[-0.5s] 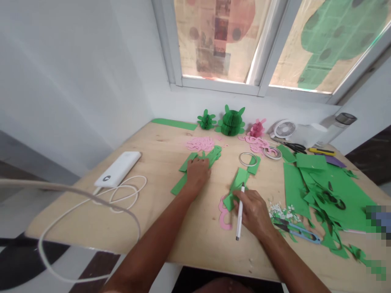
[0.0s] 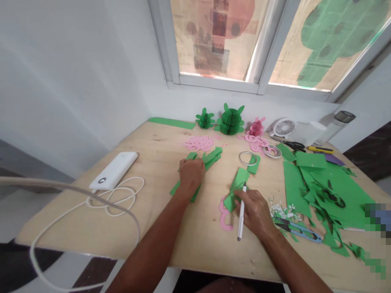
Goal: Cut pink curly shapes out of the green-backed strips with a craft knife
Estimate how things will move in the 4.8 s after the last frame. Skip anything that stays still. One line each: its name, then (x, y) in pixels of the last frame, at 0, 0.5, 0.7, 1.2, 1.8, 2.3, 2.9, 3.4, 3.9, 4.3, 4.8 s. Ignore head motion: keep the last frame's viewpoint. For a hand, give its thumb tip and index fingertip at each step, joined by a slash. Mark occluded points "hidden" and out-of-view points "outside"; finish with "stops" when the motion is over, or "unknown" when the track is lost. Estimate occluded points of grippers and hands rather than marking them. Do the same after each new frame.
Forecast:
short folded green paper strip: (190, 158) (191, 156) (198, 156) (187, 163) stops
green paper cutout stack: (212, 157) (212, 157) (212, 157) (216, 154) (217, 152) (217, 151) (217, 149) (218, 148) (219, 148) (219, 148) (226, 154)
left hand: (201, 164)/(201, 167) (197, 161)/(197, 162) (194, 160)/(193, 162) (210, 163)/(208, 159) (207, 157)/(212, 150) (214, 162)/(211, 156) (216, 160)/(214, 153) unknown

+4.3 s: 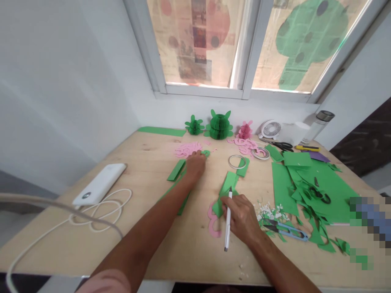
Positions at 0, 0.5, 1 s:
green paper cutout stack: (205, 154) (212, 159) (214, 159)
left hand: (207, 163)/(204, 158) (213, 157)/(209, 154) unknown

